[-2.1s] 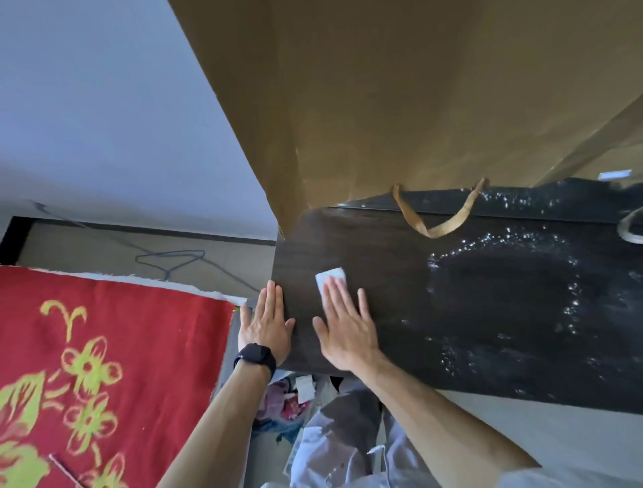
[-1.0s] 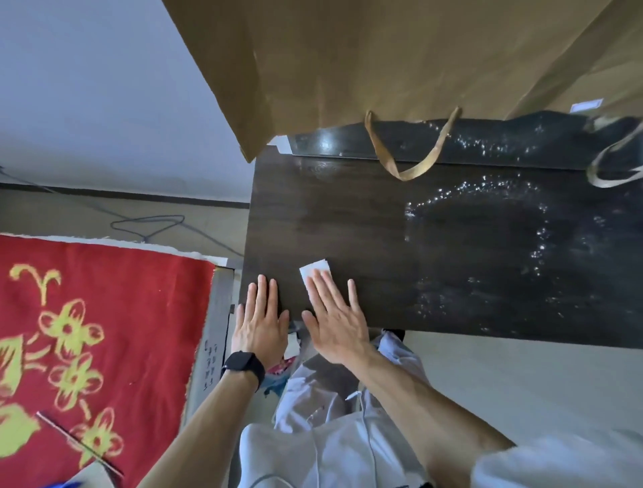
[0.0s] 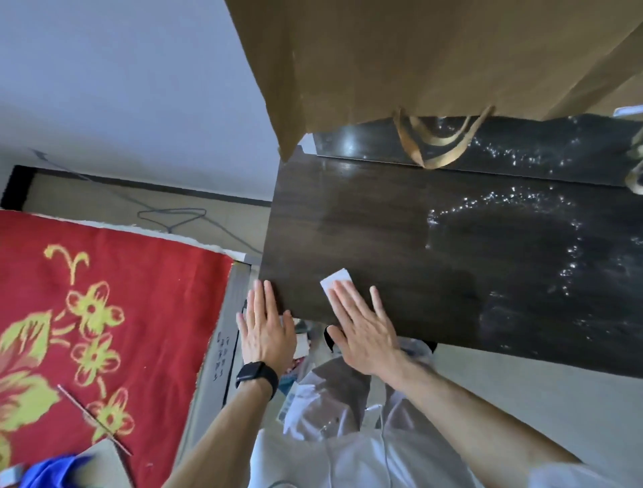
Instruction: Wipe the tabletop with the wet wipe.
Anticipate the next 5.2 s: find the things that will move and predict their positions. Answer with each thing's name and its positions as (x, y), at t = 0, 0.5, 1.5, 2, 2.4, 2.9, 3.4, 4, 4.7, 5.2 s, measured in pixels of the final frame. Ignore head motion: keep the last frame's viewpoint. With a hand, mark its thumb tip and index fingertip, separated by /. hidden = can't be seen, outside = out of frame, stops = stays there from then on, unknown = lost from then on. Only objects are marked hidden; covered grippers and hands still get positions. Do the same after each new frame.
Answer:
white folded wet wipe: (338, 283) (312, 240) (394, 202) (408, 182) (511, 186) (524, 188) (544, 192) (444, 227) (511, 286) (546, 323)
left hand: (283, 311)/(265, 284) (271, 309)/(259, 281) (341, 279)/(332, 249) (348, 276)/(334, 247) (403, 264)/(393, 233) (427, 256)/(403, 228) (427, 257)/(401, 229) (402, 286)/(385, 253) (400, 288)/(385, 254) (403, 291)/(388, 261)
right hand: (333, 326)/(337, 289) (306, 267)/(309, 238) (377, 236)/(388, 205) (389, 213)/(402, 186) (476, 205)/(505, 186) (495, 210)/(523, 188) (513, 212)/(542, 190) (424, 258)/(440, 229) (484, 310)/(507, 284) (516, 348)/(543, 320)

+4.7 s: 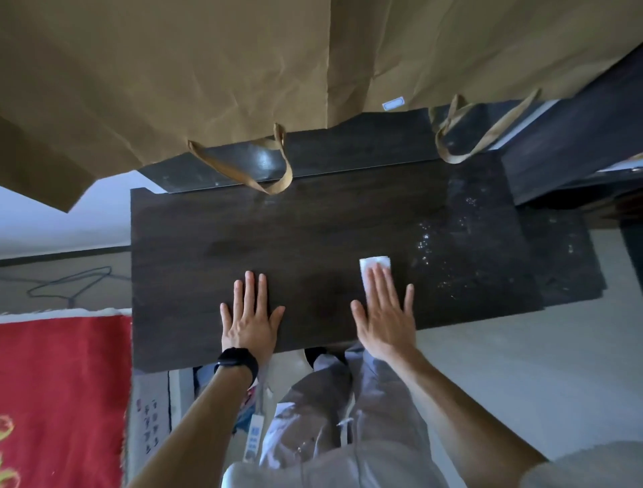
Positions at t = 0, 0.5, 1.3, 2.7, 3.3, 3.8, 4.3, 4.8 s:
white folded wet wipe: (376, 270) (412, 295) (370, 262) (474, 178) (493, 157) (509, 203) (525, 233) (532, 252)
left hand: (279, 303)/(258, 274) (280, 306)/(261, 280) (329, 300)/(300, 275) (384, 261)/(358, 239) stops
right hand: (358, 300)/(373, 269) (393, 325)/(409, 293) (361, 296)/(369, 262) (451, 203)/(466, 179) (452, 173)/(487, 163) (468, 210)/(501, 207) (482, 236)/(519, 233) (486, 252)/(526, 252)

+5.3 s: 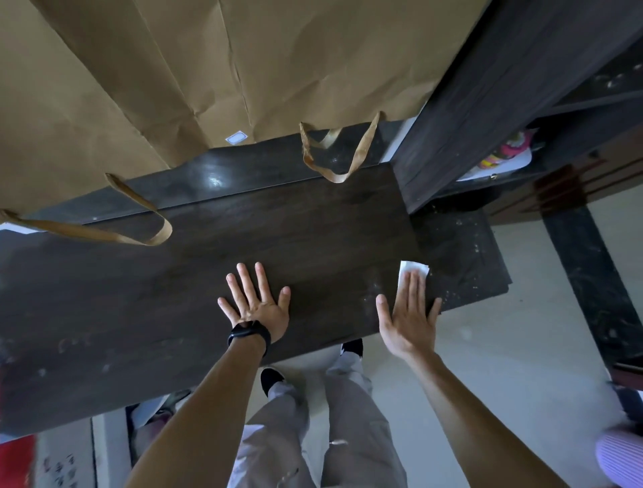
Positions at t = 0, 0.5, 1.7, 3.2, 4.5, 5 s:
white folded wet wipe: (413, 275) (350, 284) (428, 275) (164, 342) (438, 293) (452, 336)
left hand: (285, 286)/(257, 265) (282, 337)/(255, 314) (288, 331)/(262, 310) (139, 431)/(118, 396) (318, 332)/(308, 298) (410, 316)/(402, 280)
right hand: (385, 295)/(413, 273) (339, 320)/(352, 285) (412, 307)/(426, 275) (180, 377)/(167, 343) (415, 304)/(438, 290) (452, 329)/(445, 325)

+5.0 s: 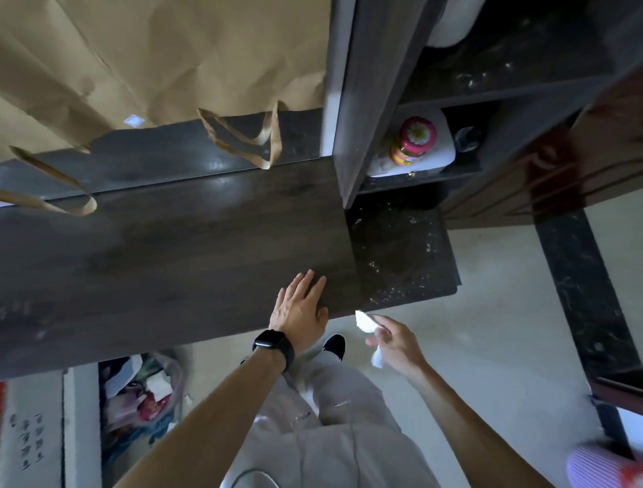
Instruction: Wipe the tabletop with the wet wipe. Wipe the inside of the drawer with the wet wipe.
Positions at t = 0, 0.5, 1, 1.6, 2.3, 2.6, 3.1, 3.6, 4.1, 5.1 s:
white folded wet wipe: (370, 330) (375, 332) (404, 308) (433, 307) (372, 290) (361, 286) (352, 239) (377, 226) (358, 231) (384, 294)
left hand: (324, 307)/(323, 272) (361, 297)/(360, 300) (410, 286)/(394, 310) (427, 312)/(425, 311) (351, 274)/(334, 254) stops
right hand: (367, 323)/(368, 319) (386, 323)/(378, 299) (402, 287)/(409, 271) (440, 304)/(435, 302) (378, 293)/(376, 268) (365, 318)/(355, 287) (350, 267)/(344, 238) (370, 244)/(376, 222) (357, 247)/(355, 225) (390, 315)/(385, 290)

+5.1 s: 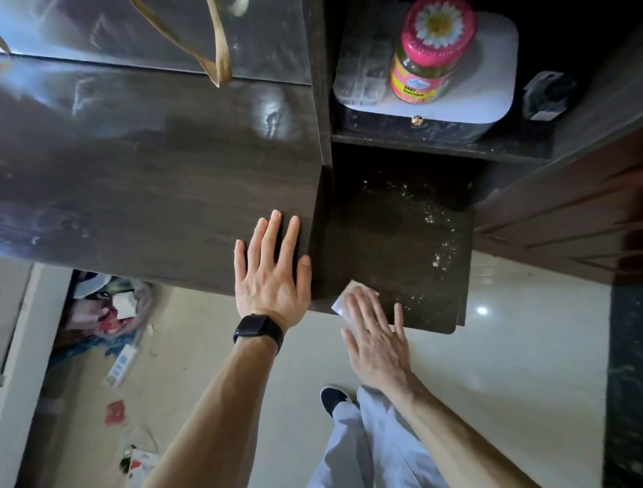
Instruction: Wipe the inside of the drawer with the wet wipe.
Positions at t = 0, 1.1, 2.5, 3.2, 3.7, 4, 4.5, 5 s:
white folded wet wipe: (354, 301) (382, 276) (454, 244) (362, 259) (380, 251) (368, 229) (399, 185) (380, 174)
left hand: (299, 256)/(288, 220) (300, 257)/(288, 221) (306, 238)/(292, 204) (306, 237)/(291, 201) (307, 237)/(291, 199) (308, 237)/(290, 202) (315, 210)/(299, 172) (314, 206)/(297, 170)
right hand: (350, 329)/(356, 295) (367, 301)/(380, 271) (428, 259)/(457, 239) (347, 286)/(364, 251) (360, 281)/(382, 250) (348, 252)/(368, 222) (377, 198)/(400, 175) (353, 190)/(382, 166)

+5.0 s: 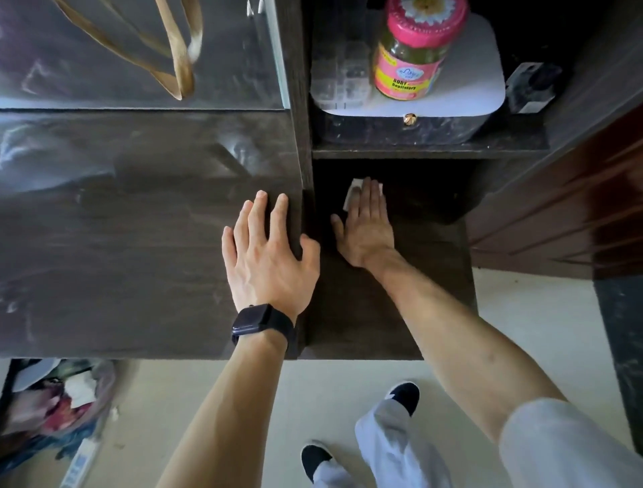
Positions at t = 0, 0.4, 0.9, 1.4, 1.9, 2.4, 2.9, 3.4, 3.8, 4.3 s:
white folded wet wipe: (362, 195) (426, 268) (448, 260) (440, 271) (444, 248) (449, 249) (408, 187) (389, 211) (428, 222) (409, 311)
left hand: (300, 235)/(275, 197) (301, 235)/(276, 197) (300, 236)/(279, 189) (300, 237)/(278, 187) (301, 237)/(279, 187) (300, 236)/(277, 188) (301, 235)/(278, 188) (300, 234)/(278, 188) (301, 233)/(278, 189) (299, 299)/(271, 246)
right hand: (336, 215)/(362, 187) (383, 279)/(430, 260) (408, 274)/(449, 254) (410, 298)/(438, 261) (404, 254)/(448, 240) (409, 268)/(451, 243) (378, 198)/(405, 179) (375, 231)/(383, 200) (392, 231)/(435, 218) (396, 343)/(406, 300)

